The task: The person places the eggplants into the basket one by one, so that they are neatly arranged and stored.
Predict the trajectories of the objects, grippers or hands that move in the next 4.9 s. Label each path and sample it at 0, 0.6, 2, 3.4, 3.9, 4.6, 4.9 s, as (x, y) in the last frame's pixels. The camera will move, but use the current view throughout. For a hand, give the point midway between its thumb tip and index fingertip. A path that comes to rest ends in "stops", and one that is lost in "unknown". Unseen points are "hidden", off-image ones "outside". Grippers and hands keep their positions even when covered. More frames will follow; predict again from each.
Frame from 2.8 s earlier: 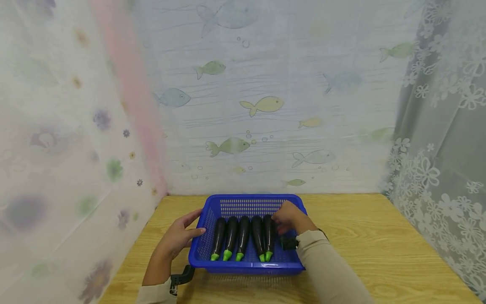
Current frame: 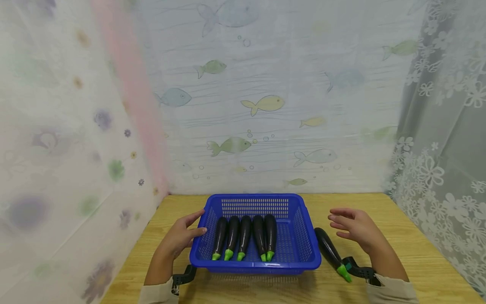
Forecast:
dark purple eggplant with green stem: (330, 252) (330, 252) (329, 252) (325, 221) (313, 216) (290, 221) (285, 225)
right hand: (327, 213) (336, 225) (322, 236) (321, 206) (309, 201) (290, 207) (284, 212)

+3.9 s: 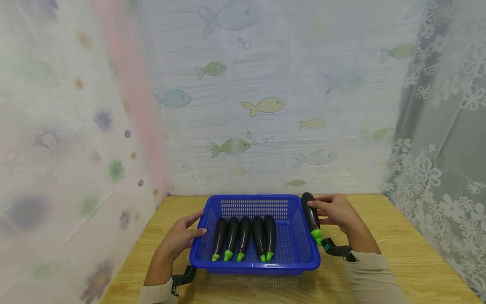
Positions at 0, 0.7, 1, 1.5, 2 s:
dark purple eggplant with green stem: (312, 217) (290, 222) (285, 226) (281, 234) (282, 236)
right hand: (309, 202) (289, 208) (283, 212) (279, 220) (279, 215)

